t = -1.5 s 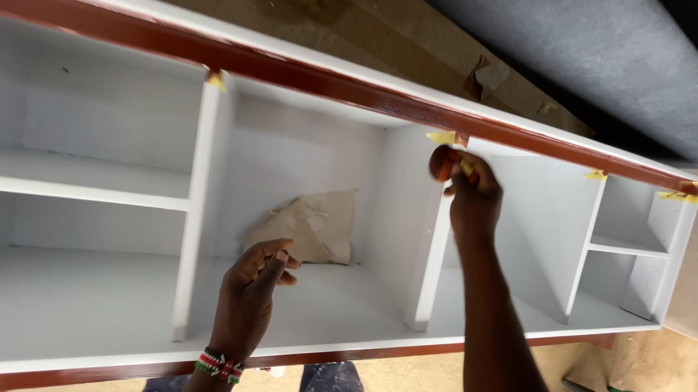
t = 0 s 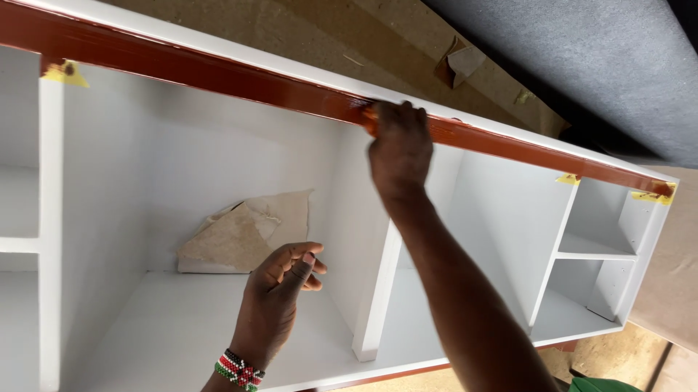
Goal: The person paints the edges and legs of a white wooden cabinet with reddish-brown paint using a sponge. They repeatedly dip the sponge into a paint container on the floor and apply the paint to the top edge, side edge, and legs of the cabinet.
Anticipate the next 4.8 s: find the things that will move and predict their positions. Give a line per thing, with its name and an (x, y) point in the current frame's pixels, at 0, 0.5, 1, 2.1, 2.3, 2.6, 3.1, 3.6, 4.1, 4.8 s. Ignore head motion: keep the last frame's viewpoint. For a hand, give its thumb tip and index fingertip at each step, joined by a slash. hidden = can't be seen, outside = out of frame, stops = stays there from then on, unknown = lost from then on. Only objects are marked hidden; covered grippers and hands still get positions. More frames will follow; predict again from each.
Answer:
paint-soaked round sponge: (371, 118) (486, 146) (138, 54) (569, 171) (589, 181) (567, 152) (522, 119) (478, 119) (424, 106) (448, 183)
left hand: (308, 258)/(323, 252) (330, 251)/(344, 245) (121, 247)/(155, 238) (462, 220)/(464, 218) (455, 228)/(454, 227) (432, 229)/(435, 229) (390, 243)/(403, 241) (369, 236)/(388, 236) (349, 232)/(369, 230) (338, 237)/(361, 238)
right hand: (396, 141)/(376, 114) (492, 141)/(495, 143) (146, 67)/(145, 57) (576, 173)/(564, 168) (572, 194)/(600, 189) (544, 168)/(545, 149) (491, 119)/(484, 120) (461, 124)/(485, 130) (416, 121)/(445, 85) (453, 203)/(451, 182)

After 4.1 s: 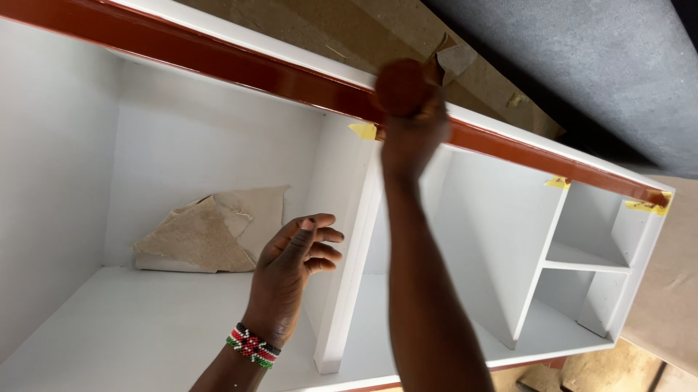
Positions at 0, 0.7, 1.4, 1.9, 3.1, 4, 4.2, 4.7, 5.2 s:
paint-soaked round sponge: (401, 88) (426, 174) (255, 215) outside hidden (160, 375) (161, 384) (154, 386) outside
left hand: (308, 221)/(335, 222) (296, 228)/(325, 230) (121, 243)/(169, 232) outside outside outside outside outside outside
right hand: (393, 106)/(425, 65) (430, 195)/(429, 174) (278, 225)/(273, 191) outside (181, 354)/(178, 356) (168, 376)/(168, 363) (173, 378)/(172, 371) (160, 380)/(160, 386) (163, 391)/(170, 388)

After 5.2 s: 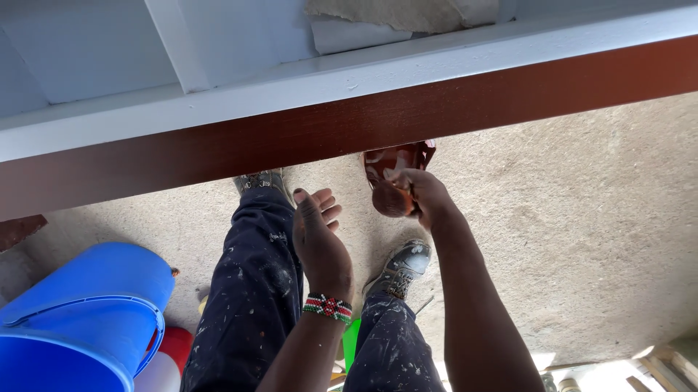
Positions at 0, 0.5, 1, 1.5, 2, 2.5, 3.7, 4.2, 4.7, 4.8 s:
paint-soaked round sponge: (392, 198) (474, 291) (433, 126) hidden hidden hidden hidden hidden hidden hidden
left hand: (296, 190)/(331, 192) (333, 216)/(353, 237) outside unknown
right hand: (396, 185)/(400, 185) (492, 256)/(497, 277) unknown

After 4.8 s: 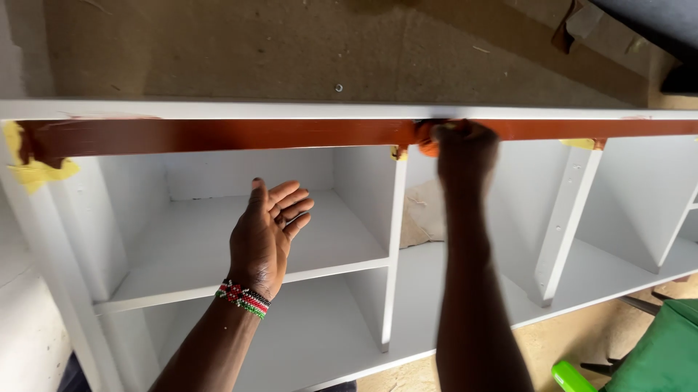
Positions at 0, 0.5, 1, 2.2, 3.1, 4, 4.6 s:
paint-soaked round sponge: (429, 137) (309, 144) (514, 131) (197, 150) (78, 160) (85, 142) (307, 157)
left hand: (253, 183)/(298, 185) (231, 203)/(288, 201) (460, 174)/(476, 186) (89, 236)/(159, 213) (52, 282)/(140, 248) (57, 277)/(151, 247) (98, 280)/(175, 257)
right hand: (430, 136)/(434, 140) (319, 149)/(316, 146) (526, 137)/(523, 129) (214, 158)/(190, 166) (89, 158)/(95, 156) (120, 157)/(116, 146) (318, 161)/(302, 159)

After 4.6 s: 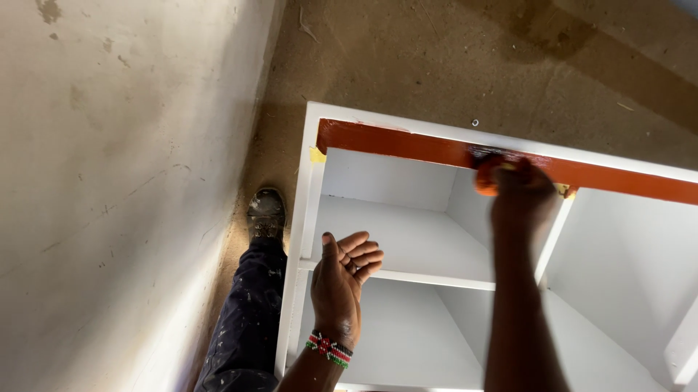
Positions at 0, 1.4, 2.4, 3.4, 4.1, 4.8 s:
paint-soaked round sponge: (491, 175) (533, 210) (474, 177) (529, 178) (496, 181) (341, 157)
left hand: (324, 238)/(368, 235) (361, 233)/(403, 237) (433, 206)/(426, 210) (512, 211)/(487, 215) (476, 154)/(438, 148) (393, 130)/(375, 128)
right hand: (499, 181)/(488, 177) (548, 213)/(547, 209) (478, 182)/(476, 191) (513, 194)/(544, 181) (498, 194)/(492, 186) (338, 170)/(342, 169)

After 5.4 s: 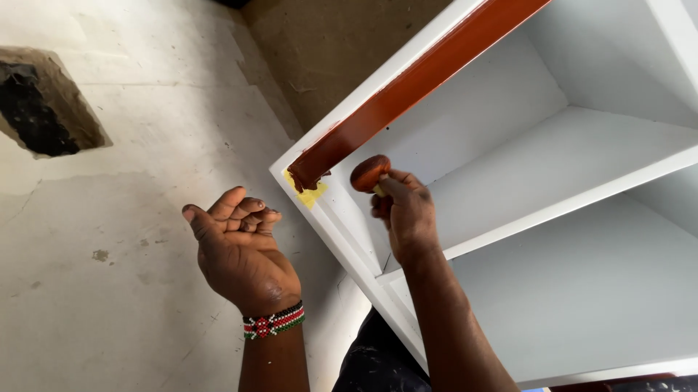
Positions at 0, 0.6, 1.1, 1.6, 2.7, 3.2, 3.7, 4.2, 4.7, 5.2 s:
paint-soaked round sponge: (371, 174) (427, 132) (314, 193) (607, 43) outside outside outside outside outside outside
left hand: (183, 214)/(241, 192) (192, 221)/(247, 199) (183, 247)/(240, 222) (273, 231)/(322, 213) outside outside outside outside outside outside
right hand: (384, 179)/(379, 175) (438, 145)/(438, 135) (308, 196)/(315, 173) (616, 57)/(656, 29) outside outside outside outside outside outside

